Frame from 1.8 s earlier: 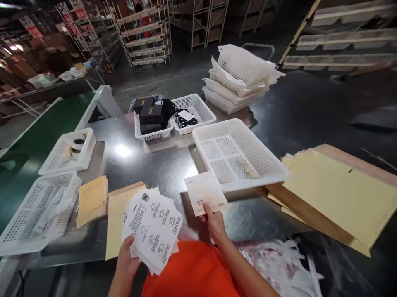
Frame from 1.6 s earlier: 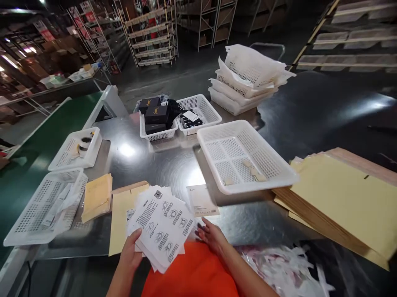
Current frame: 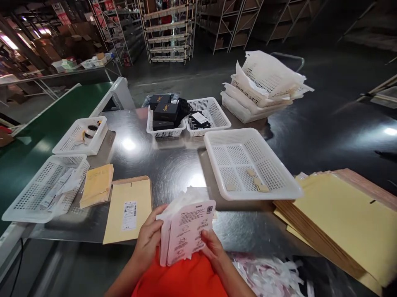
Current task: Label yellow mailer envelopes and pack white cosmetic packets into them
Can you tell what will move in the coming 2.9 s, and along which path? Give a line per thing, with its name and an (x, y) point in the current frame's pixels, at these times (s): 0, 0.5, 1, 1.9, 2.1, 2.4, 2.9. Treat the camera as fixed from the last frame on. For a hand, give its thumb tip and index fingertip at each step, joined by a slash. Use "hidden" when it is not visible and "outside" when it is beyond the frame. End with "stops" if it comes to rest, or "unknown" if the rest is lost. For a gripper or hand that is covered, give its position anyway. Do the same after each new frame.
stack of white rounded instruction cards: (188, 232) (168, 239) (169, 227) (162, 197) (160, 198) (170, 195) (163, 197)
stack of white cosmetic packets with gold discs: (182, 218) (190, 220) (191, 217) (222, 234) (225, 234) (219, 229) (213, 229)
left hand: (165, 226)/(169, 231) (152, 224)/(152, 215) (153, 217)/(157, 216) (158, 190)/(156, 186) (156, 190)/(158, 185) (169, 189)/(167, 183) (158, 187)/(153, 179)
right hand: (202, 231)/(191, 216) (209, 217)/(194, 214) (195, 221)/(194, 206) (230, 229)/(222, 228) (233, 230)/(225, 228) (229, 227)/(222, 222) (223, 225)/(217, 220)

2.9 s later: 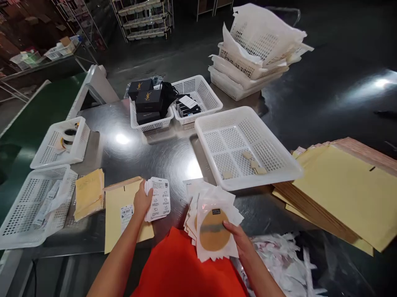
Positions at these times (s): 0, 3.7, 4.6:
stack of white rounded instruction cards: (158, 199) (153, 194) (159, 176)
stack of white cosmetic packets with gold discs: (213, 225) (182, 205) (200, 216)
left hand: (150, 189)/(145, 181) (156, 194)/(155, 188) (182, 200)/(182, 195)
right hand: (222, 221)/(216, 215) (188, 199)/(185, 192) (209, 213)/(204, 200)

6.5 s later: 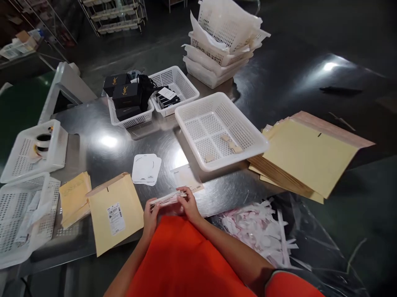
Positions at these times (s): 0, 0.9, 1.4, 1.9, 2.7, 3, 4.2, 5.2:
stack of white cosmetic packets with gold discs: (168, 199) (173, 200) (167, 202) (167, 201) (166, 192) (163, 200) (172, 209) (172, 218)
right hand: (179, 195)/(179, 191) (188, 190)/(183, 191) (175, 208)/(178, 188) unknown

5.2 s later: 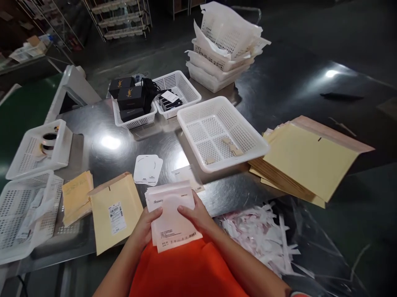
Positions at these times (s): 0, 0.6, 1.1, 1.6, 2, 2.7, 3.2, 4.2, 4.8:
stack of white cosmetic packets with gold discs: (173, 216) (173, 226) (174, 227) (173, 225) (171, 221) (172, 217) (165, 202) (171, 197) (187, 182)
left hand: (164, 208)/(166, 195) (149, 194)/(156, 187) (151, 196)/(160, 193) (154, 202)/(152, 201) (147, 202)/(153, 196) (151, 205)/(163, 201) (160, 208)/(161, 203) (165, 198)/(165, 195) (144, 185)/(143, 184)
right hand: (178, 206)/(180, 192) (182, 203)/(179, 192) (186, 205)/(189, 190) (193, 198)/(191, 195) (193, 203)/(190, 201) (186, 218)/(179, 201) (170, 207)/(170, 197) (174, 196)/(173, 186) (193, 184)/(194, 178)

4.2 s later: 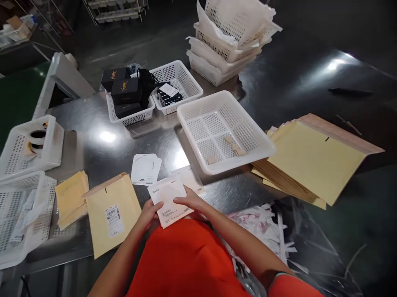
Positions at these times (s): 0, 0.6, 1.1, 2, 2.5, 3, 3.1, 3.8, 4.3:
stack of white rounded instruction cards: (146, 169) (146, 169) (147, 172) (149, 180) (149, 190) (149, 195) (149, 195) (140, 198) (151, 196)
stack of white cosmetic packets with gold discs: (171, 200) (186, 183) (192, 182) stops
left hand: (164, 202)/(164, 198) (141, 187)/(141, 185) unknown
right hand: (173, 201)/(172, 189) (192, 185)/(194, 179) (160, 182)/(161, 174) (165, 179)/(166, 174) (175, 187)/(178, 178) unknown

